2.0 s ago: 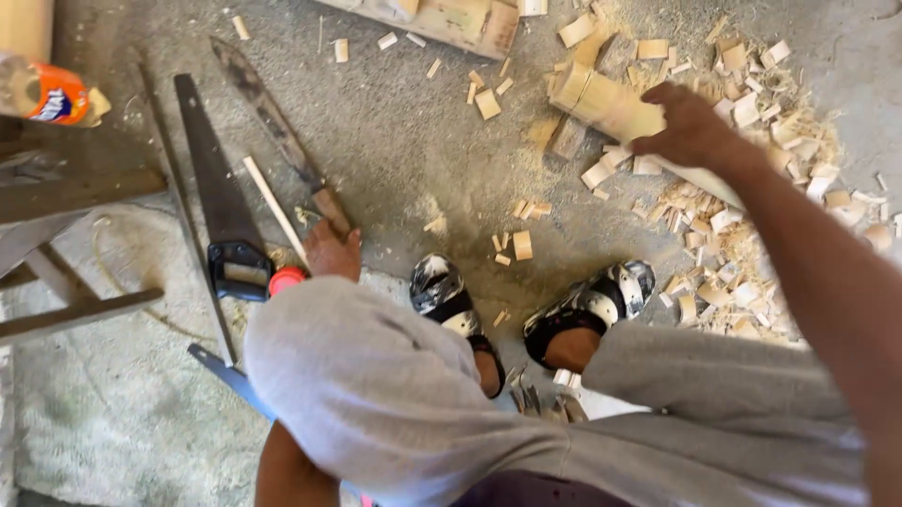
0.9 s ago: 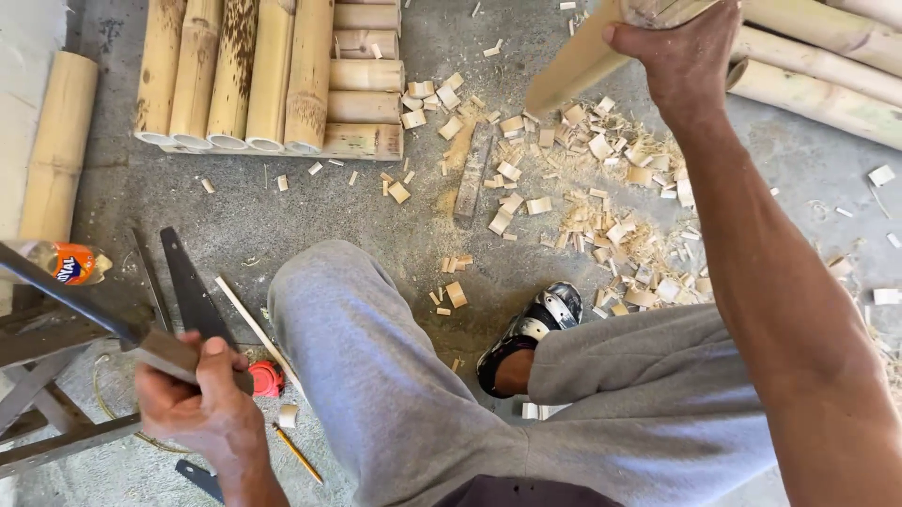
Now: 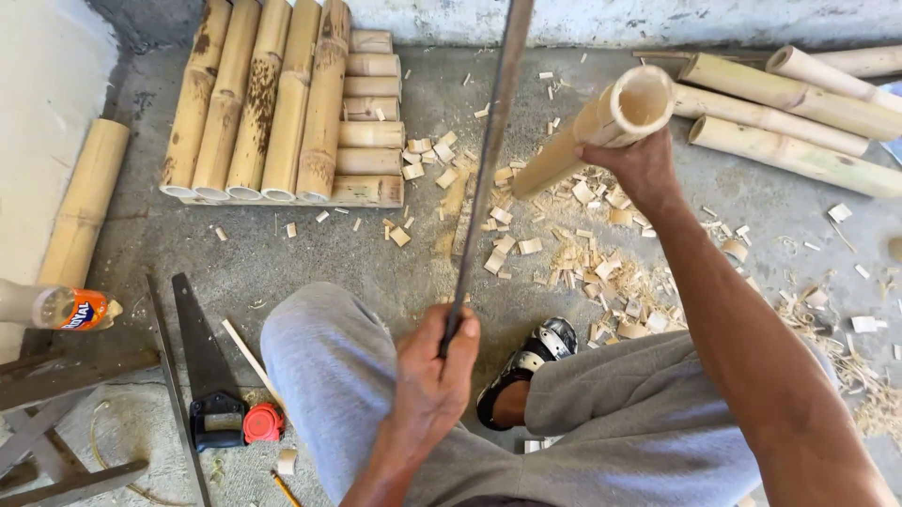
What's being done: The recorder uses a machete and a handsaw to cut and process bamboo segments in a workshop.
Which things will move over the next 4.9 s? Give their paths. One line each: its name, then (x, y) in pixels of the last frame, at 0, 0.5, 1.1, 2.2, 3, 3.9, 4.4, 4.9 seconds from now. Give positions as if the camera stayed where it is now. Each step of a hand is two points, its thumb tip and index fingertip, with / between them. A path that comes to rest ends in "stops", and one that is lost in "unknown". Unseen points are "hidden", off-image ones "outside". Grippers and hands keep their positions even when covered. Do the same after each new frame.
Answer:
machete with wooden handle: (483, 183) (589, 149) (608, 168) (583, 163) (606, 174) (613, 174) (585, 174) (580, 173)
bamboo tube with notched end: (585, 138) (581, 157) (578, 162) (572, 169) (575, 165) (578, 164) (575, 166) (578, 158)
left hand: (472, 322)/(473, 321) (543, 251)/(538, 266) (550, 263)/(550, 268) (543, 252)/(541, 272) (557, 255)/(551, 266) (560, 258)/(550, 265) (546, 249)/(536, 272) (546, 246)/(532, 269)
right hand: (576, 152)/(605, 107) (558, 186)/(587, 144) (558, 191)/(592, 149) (556, 195)/(598, 147) (561, 193)/(598, 148) (561, 195)/(593, 155) (569, 196)/(603, 144) unknown

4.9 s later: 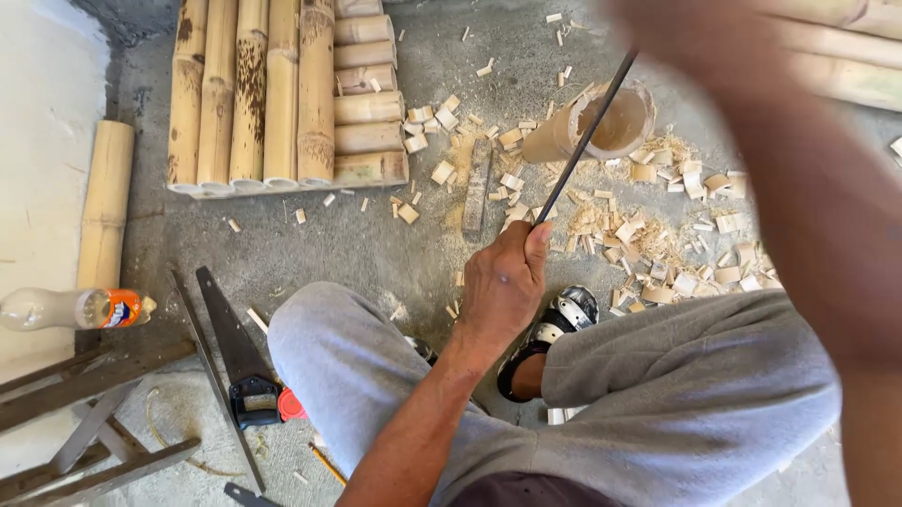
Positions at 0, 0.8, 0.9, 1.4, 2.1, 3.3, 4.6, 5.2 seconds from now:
machete with wooden handle: (581, 146) (543, 134) (587, 136) (625, 141) (601, 145) (554, 162) (600, 184) (564, 96)
bamboo tube with notched end: (578, 130) (596, 140) (592, 140) (591, 140) (585, 142) (607, 140) (631, 127) (580, 153)
left hand: (546, 231)/(533, 254) (524, 233)/(530, 254) (539, 239)/(543, 257) (567, 244)/(560, 255) (562, 239)/(547, 263) (523, 246)/(557, 277) (557, 242)/(580, 288) (583, 138)/(573, 147)

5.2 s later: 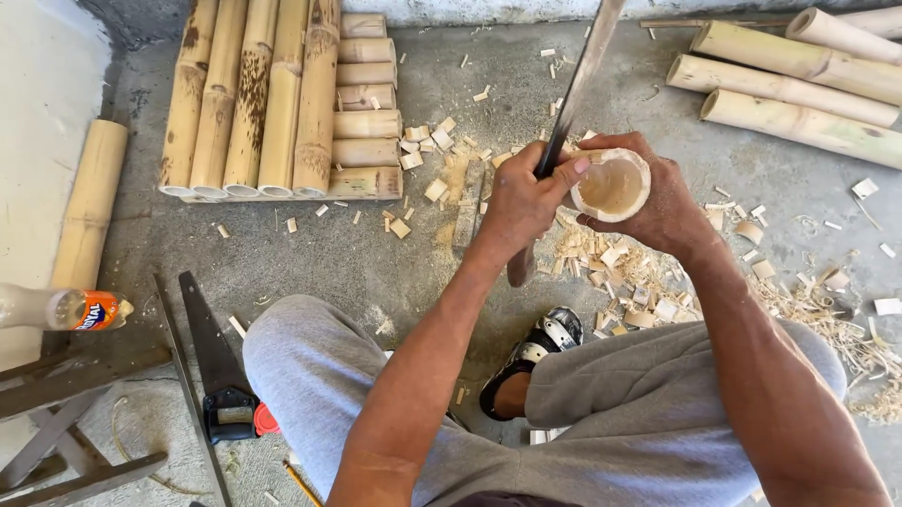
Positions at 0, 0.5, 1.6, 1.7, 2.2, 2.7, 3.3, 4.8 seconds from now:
machete with wooden handle: (564, 124) (583, 165) (629, 159) (623, 158) (637, 165) (615, 161) (610, 163) (604, 174)
bamboo tube with notched end: (578, 179) (604, 152) (599, 153) (599, 154) (592, 159) (590, 159) (592, 160) (597, 172)
left hand: (580, 165)/(571, 172) (538, 247)/(544, 273) (575, 241)/(566, 258) (568, 240)/(556, 261) (572, 260)/(566, 274) (570, 244)/(557, 272) (566, 246)/(550, 278) (561, 251)/(544, 274)
right hand: (575, 223)/(591, 148) (606, 173)/(641, 129) (585, 180)/(634, 128) (583, 181)/(633, 129) (577, 188)/(629, 128) (573, 193)/(620, 135) (573, 193)/(620, 134) unknown

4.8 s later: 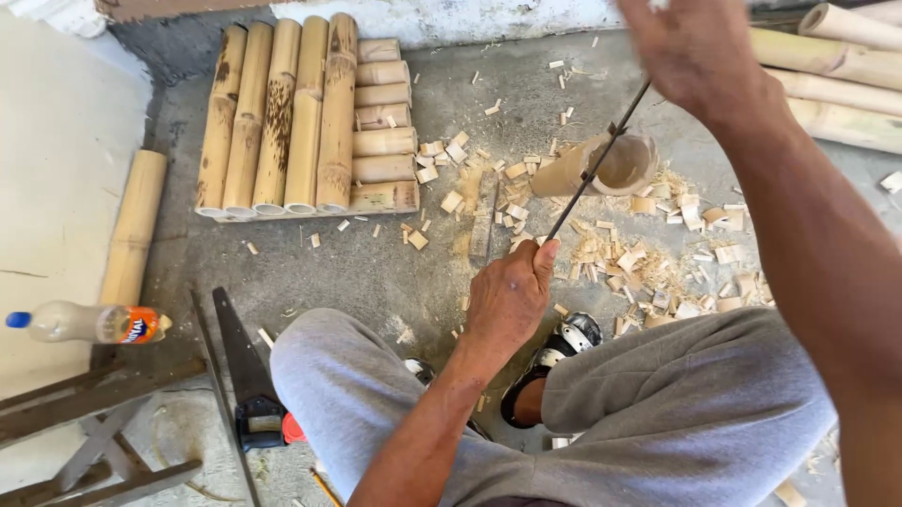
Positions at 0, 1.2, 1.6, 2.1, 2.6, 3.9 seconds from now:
machete with wooden handle: (592, 170) (541, 187) (540, 185) (563, 221) (547, 192) (487, 223)
bamboo tube with notched end: (585, 169) (594, 159) (593, 153) (593, 158) (594, 160) (615, 144)
left hand: (554, 246)/(541, 270) (518, 267)/(546, 296) (516, 278)/(544, 309) (525, 287)/(545, 322) (521, 276)/(546, 313) (496, 322)/(496, 309)

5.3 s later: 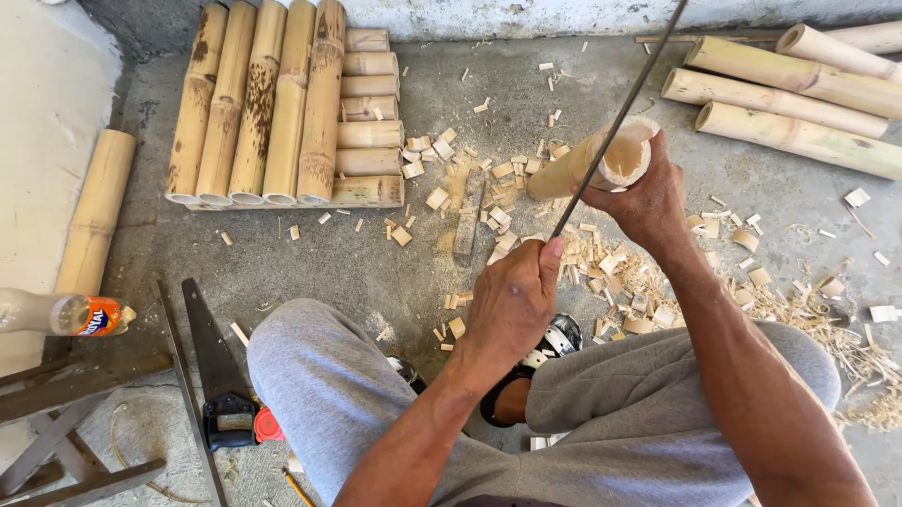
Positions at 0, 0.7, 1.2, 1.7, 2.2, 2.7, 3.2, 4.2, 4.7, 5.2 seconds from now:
machete with wooden handle: (595, 166) (590, 163) (624, 161) (595, 161) (596, 166) (621, 161) (618, 161) (602, 169) (597, 167) (585, 168)
left hand: (557, 244)/(546, 275) (553, 248)/(543, 280) (574, 254)/(570, 257) (552, 245)/(558, 279) (559, 251)/(548, 282) (571, 252)/(564, 259) (570, 257)/(565, 265) (562, 256)/(548, 286) (559, 257)/(544, 283) (550, 252)/(538, 281)
right hand: (575, 189)/(624, 136) (577, 191)/(625, 138) (574, 194)/(622, 140) (577, 197)/(625, 142) (575, 199)/(622, 143) (572, 200)/(622, 144) (572, 203)/(621, 147) (583, 207)/(629, 149) (663, 26)/(672, 34) (629, 14)/(640, 30)

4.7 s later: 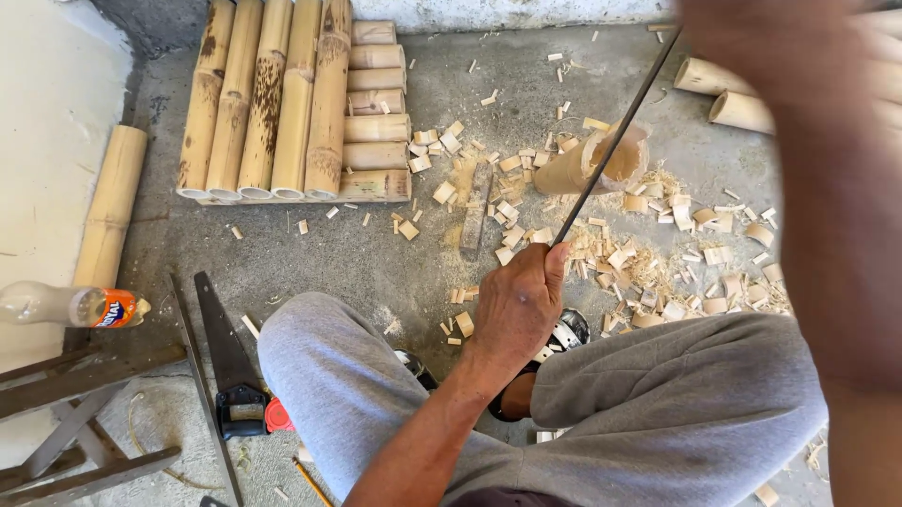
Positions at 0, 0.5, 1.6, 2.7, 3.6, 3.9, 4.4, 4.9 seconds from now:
machete with wooden handle: (603, 162) (591, 163) (534, 207) (563, 195) (521, 242) (479, 245) (492, 250) (458, 264)
bamboo tube with notched end: (582, 165) (582, 165) (606, 179) (606, 173) (628, 166) (613, 172) (553, 244) (569, 216)
left hand: (564, 253)/(549, 279) (555, 248)/(543, 278) (531, 255)/(554, 285) (550, 269)/(569, 299) (532, 289)/(538, 304) (506, 280)/(506, 290) (507, 279)/(524, 284) (481, 295)/(491, 304)
right hand: (671, 18)/(680, 27) (636, 7)/(647, 24) (599, 203)/(648, 150) (599, 195)/(648, 146) (611, 185)/(671, 137) (595, 200)/(625, 170) (575, 212)/(560, 223) (565, 205)/(560, 202)

